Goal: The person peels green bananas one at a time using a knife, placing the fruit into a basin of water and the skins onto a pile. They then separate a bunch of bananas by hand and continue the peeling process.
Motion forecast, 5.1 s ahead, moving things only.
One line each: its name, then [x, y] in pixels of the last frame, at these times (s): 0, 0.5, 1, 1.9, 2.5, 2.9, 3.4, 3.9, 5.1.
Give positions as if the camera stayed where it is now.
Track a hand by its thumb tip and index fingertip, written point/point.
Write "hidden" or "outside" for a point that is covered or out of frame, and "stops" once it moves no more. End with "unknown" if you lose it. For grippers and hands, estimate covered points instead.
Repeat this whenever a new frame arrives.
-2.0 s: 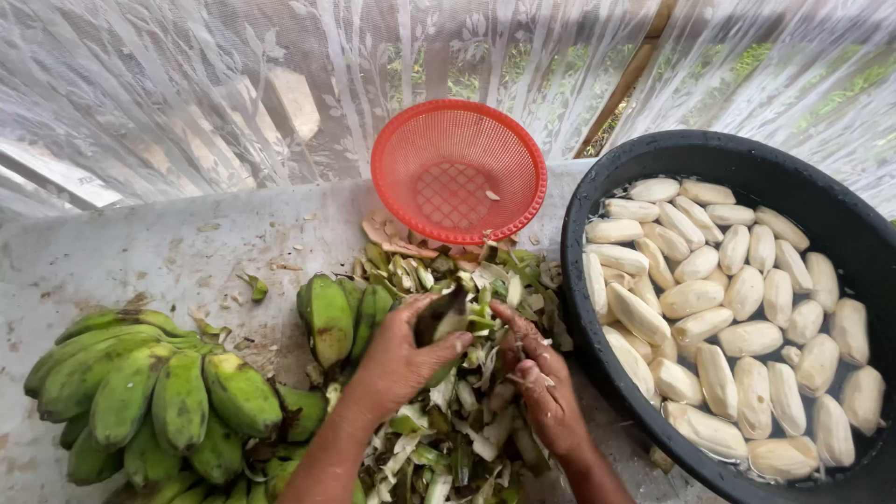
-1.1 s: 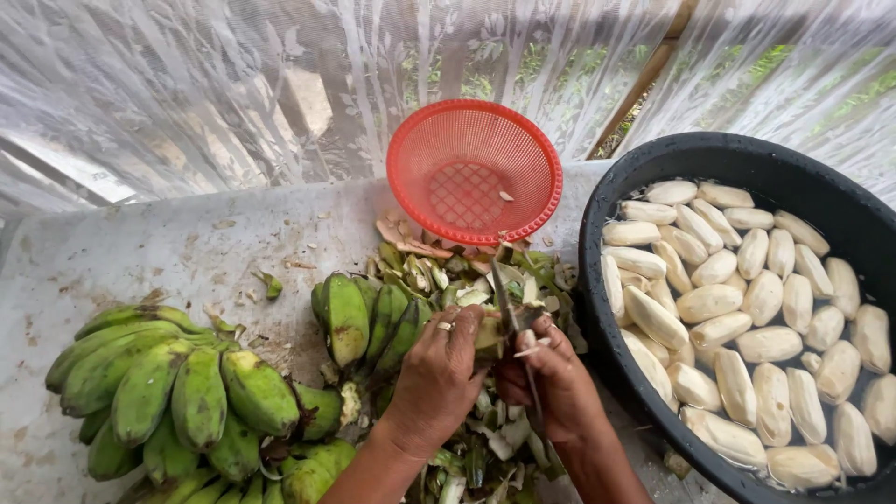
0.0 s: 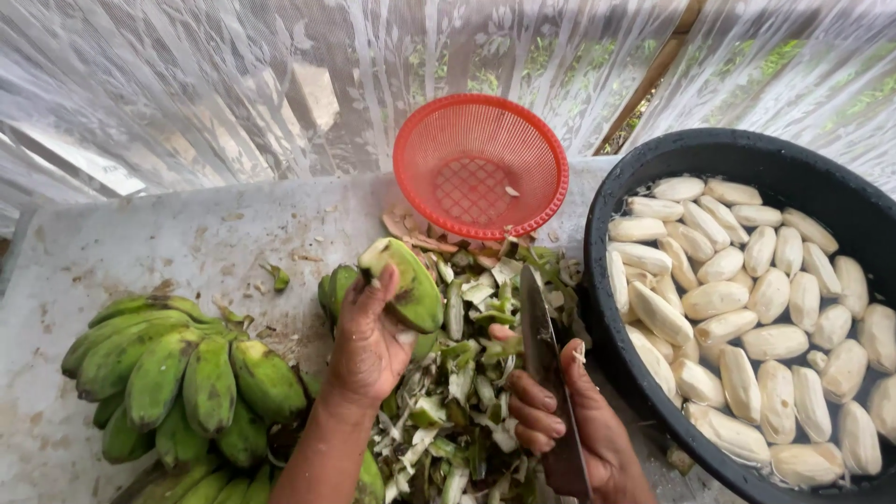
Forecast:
single green banana: [403, 284] [453, 290] [469, 301] [439, 305] [432, 295] [440, 305] [459, 318] [458, 324] [474, 302]
kitchen knife: [547, 367] [528, 355] [503, 344] [567, 344] [559, 361] [518, 361] [474, 379] [467, 385] [495, 351]
left hand: [385, 274]/[400, 258] [444, 297]/[447, 268] [467, 315]/[461, 282] [397, 281]/[461, 284] [419, 269]/[444, 278] [409, 271]/[453, 271] [434, 290]/[469, 283] [420, 286]/[477, 288] [450, 303]/[475, 266]
right hand: [579, 346]/[497, 338] [536, 371]/[524, 311] [499, 367]/[516, 302] [584, 318]/[519, 308] [580, 331]/[513, 316] [521, 385]/[510, 330] [475, 406]/[486, 322] [475, 413]/[474, 337] [505, 378]/[498, 310]

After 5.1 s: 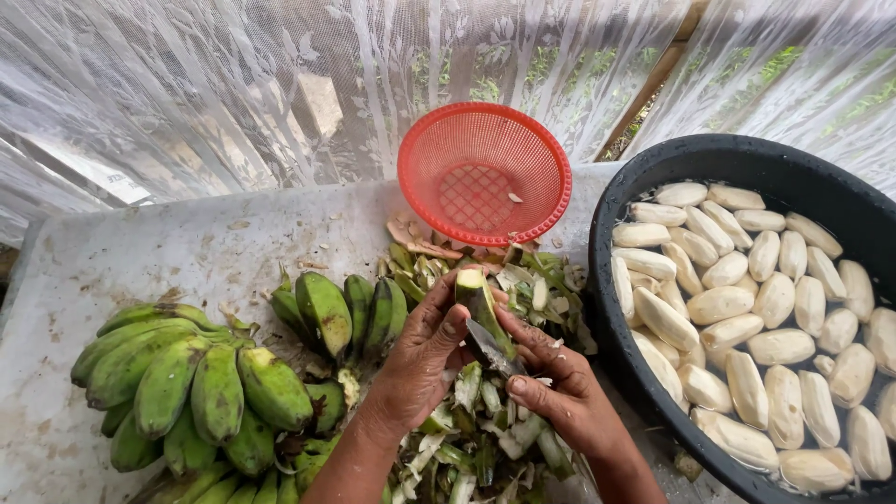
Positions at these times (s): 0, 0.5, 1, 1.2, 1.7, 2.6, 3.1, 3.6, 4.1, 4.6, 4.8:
single green banana: [479, 308] [475, 303] [478, 298] [480, 304] [492, 322] [471, 296] [470, 295] [473, 301] [492, 320] [457, 295] [479, 301]
kitchen knife: [500, 357] [498, 352] [528, 361] [526, 357] [524, 352] [515, 356] [516, 356] [517, 353] [512, 347] [535, 365] [524, 355]
left hand: [455, 310]/[479, 272] [468, 317]/[471, 267] [485, 327]/[475, 264] [500, 337]/[486, 273] [517, 348]/[502, 298] [480, 314]/[471, 267] [479, 319]/[467, 270] [490, 324]/[473, 268] [504, 342]/[486, 283] [425, 287]/[445, 245] [467, 313]/[474, 260]
right hand: [510, 385]/[502, 316] [499, 371]/[500, 311] [535, 369]/[507, 303] [545, 360]/[511, 298] [541, 332]/[513, 315] [518, 352]/[495, 290] [522, 350]/[496, 299] [528, 340]/[498, 298] [518, 324]/[499, 305] [548, 344]/[499, 307] [537, 355]/[509, 293]

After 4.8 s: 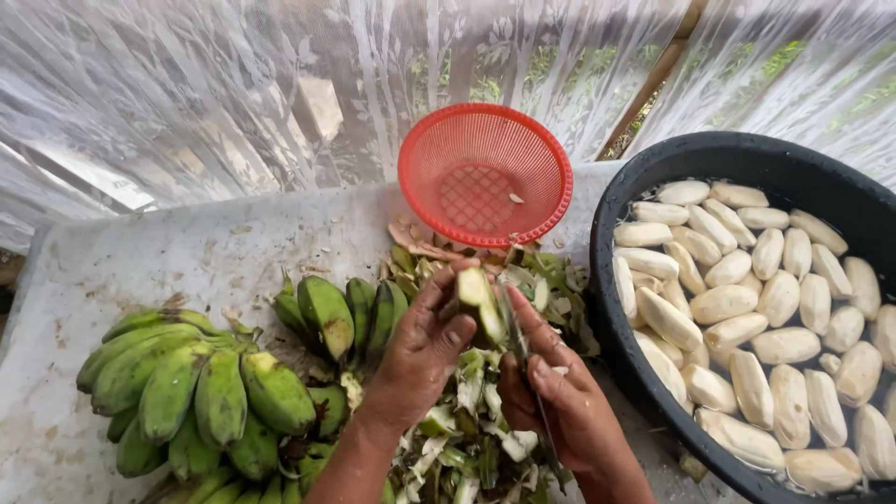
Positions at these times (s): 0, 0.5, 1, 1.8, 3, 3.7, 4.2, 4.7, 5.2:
single green banana: [479, 304] [485, 303] [490, 311] [488, 309] [434, 288] [466, 307] [477, 315] stops
kitchen knife: [525, 357] [502, 356] [521, 358] [519, 366] [561, 369] [490, 371] [525, 366] [507, 361] [541, 364]
left hand: [466, 315]/[474, 263] [494, 337]/[485, 273] [499, 333]/[489, 284] [502, 340]/[488, 280] [392, 275]/[422, 250] [440, 301]/[461, 266] [459, 310]/[469, 269] [462, 325]/[464, 269] [462, 319]/[464, 264]
right hand: [537, 358]/[509, 295] [509, 370]/[504, 302] [535, 342]/[508, 313] [532, 358]/[506, 321] [585, 348]/[539, 325] [500, 399]/[493, 330] [542, 367]/[516, 346] [521, 383]/[510, 327] [562, 349]/[525, 346]

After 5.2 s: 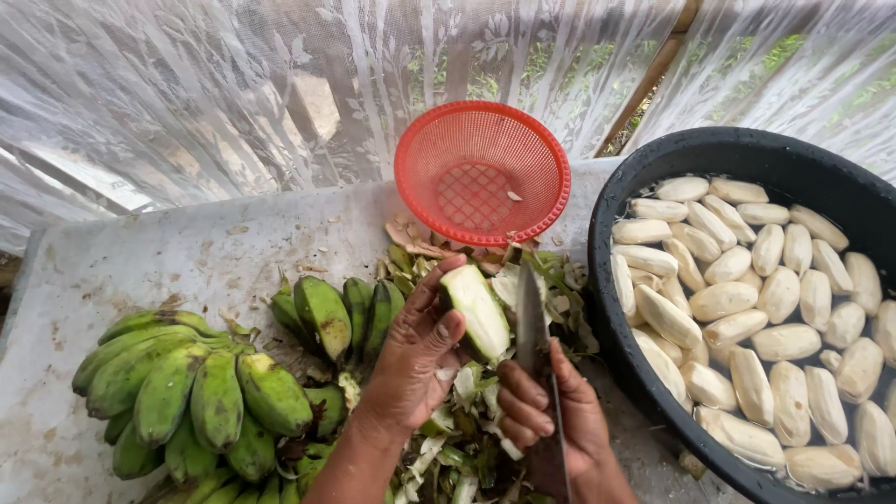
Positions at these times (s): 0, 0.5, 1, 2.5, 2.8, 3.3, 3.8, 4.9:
single green banana: [475, 311] [449, 306] [459, 310] [479, 352] [494, 368] [451, 312] [453, 306] [456, 318]
kitchen knife: [538, 361] [499, 368] [480, 367] [509, 355] [539, 345] [466, 380] [470, 355] [536, 363]
left hand: [458, 316]/[459, 260] [429, 291]/[448, 257] [440, 303]/[452, 270] [468, 332]/[481, 304] [483, 344]/[499, 314] [433, 300]/[446, 268] [434, 303]/[445, 270] [445, 312]/[449, 269]
right hand: [559, 346]/[522, 344] [505, 393]/[528, 317] [493, 395]/[491, 336] [522, 385]/[516, 319] [548, 335]/[520, 309] [474, 413]/[485, 327] [481, 389]/[480, 337] [555, 347]/[508, 333]

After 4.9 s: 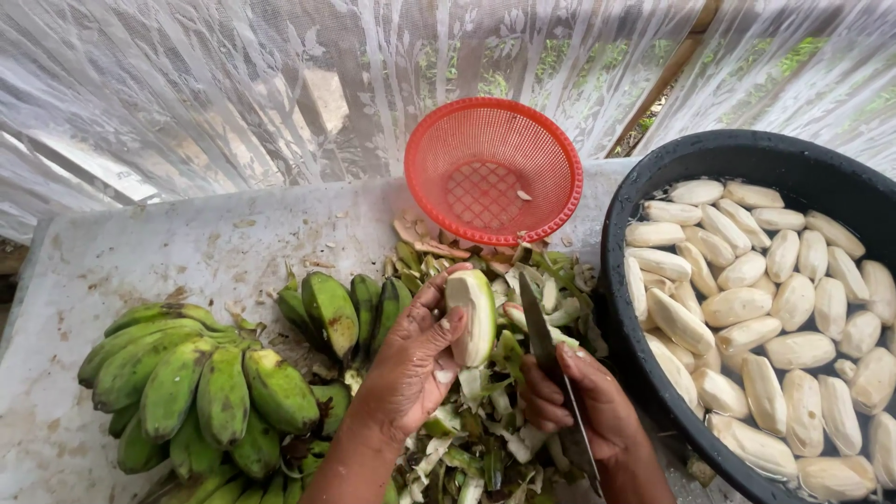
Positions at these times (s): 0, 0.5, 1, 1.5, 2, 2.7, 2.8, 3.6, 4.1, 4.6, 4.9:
single green banana: [470, 316] [491, 319] [499, 336] [491, 327] [481, 312] [485, 316] [497, 325] [454, 301] [456, 303] [468, 312] [471, 305]
kitchen knife: [549, 364] [519, 348] [542, 357] [553, 363] [522, 362] [525, 365] [528, 358] [482, 354] [484, 358] [533, 364] [533, 374]
left hand: [459, 310]/[463, 267] [492, 336]/[493, 293] [507, 354]/[507, 307] [481, 340]/[485, 293] [470, 320]/[472, 274] [482, 331]/[483, 286] [490, 336]/[491, 293] [438, 301]/[449, 282] [443, 298]/[448, 282] [453, 305]/[465, 273] [476, 319]/[473, 259]
right hand: [568, 348]/[520, 333] [533, 374]/[518, 307] [559, 357]/[538, 327] [576, 353]/[530, 346] [531, 376]/[511, 313] [536, 365]/[518, 323] [542, 354]/[517, 333] [486, 385]/[493, 310] [485, 385]/[492, 316] [554, 341]/[508, 323] [531, 372]/[513, 300]

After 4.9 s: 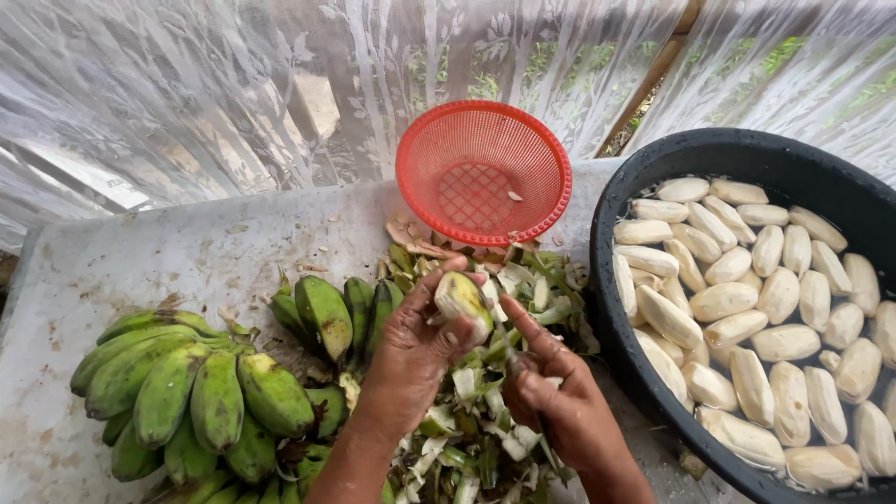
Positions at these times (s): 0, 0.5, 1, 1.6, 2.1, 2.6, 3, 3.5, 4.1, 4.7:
single green banana: [462, 308] [487, 322] [483, 321] [483, 322] [478, 312] [476, 313] [455, 296] [460, 304] [460, 303] [467, 312]
kitchen knife: [525, 375] [503, 356] [515, 358] [530, 367] [506, 358] [512, 364] [484, 354] [489, 360] [496, 356] [514, 365]
left hand: [467, 322]/[464, 263] [496, 347]/[493, 285] [500, 351]/[490, 291] [482, 346]/[484, 292] [490, 341]/[482, 284] [491, 335]/[478, 277] [433, 299]/[449, 260] [437, 298]/[460, 281] [447, 308]/[458, 267] [464, 321]/[461, 272]
right hand: [522, 373]/[504, 302] [512, 385]/[504, 314] [528, 369]/[505, 321] [543, 359]/[505, 328] [510, 364]/[503, 311] [532, 358]/[496, 324] [495, 388]/[496, 317] [494, 386]/[497, 334] [508, 387]/[505, 317] [537, 358]/[513, 334]

